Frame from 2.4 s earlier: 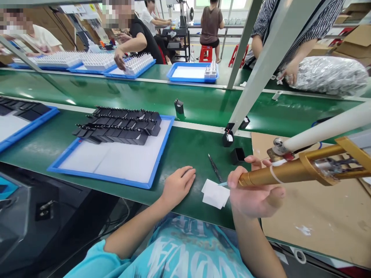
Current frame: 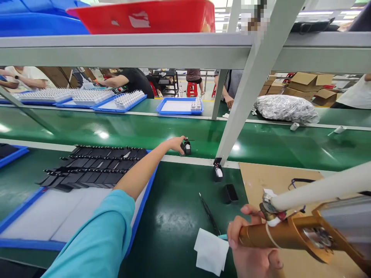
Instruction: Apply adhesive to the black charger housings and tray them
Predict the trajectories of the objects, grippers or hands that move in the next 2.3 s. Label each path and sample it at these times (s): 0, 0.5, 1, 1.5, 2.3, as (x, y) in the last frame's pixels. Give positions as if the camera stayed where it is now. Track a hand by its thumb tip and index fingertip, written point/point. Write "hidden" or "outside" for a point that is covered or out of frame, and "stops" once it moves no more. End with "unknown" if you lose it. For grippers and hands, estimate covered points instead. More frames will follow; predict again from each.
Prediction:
gold adhesive dispenser gun: (284, 234) (282, 226) (287, 226) (275, 227) (250, 222)
black charger housing: hidden hidden (188, 212) (166, 266) outside
black charger housing with white label: (187, 147) (200, 161) (211, 176) stops
left hand: (184, 155)/(186, 140) (202, 171)/(203, 153) (188, 205)/(197, 175) (182, 234)/(179, 202) (185, 244)/(184, 223)
right hand: (285, 262)/(251, 217) (273, 248)/(256, 220) (272, 249)/(259, 219) (259, 239)/(252, 206) (233, 236)/(221, 199)

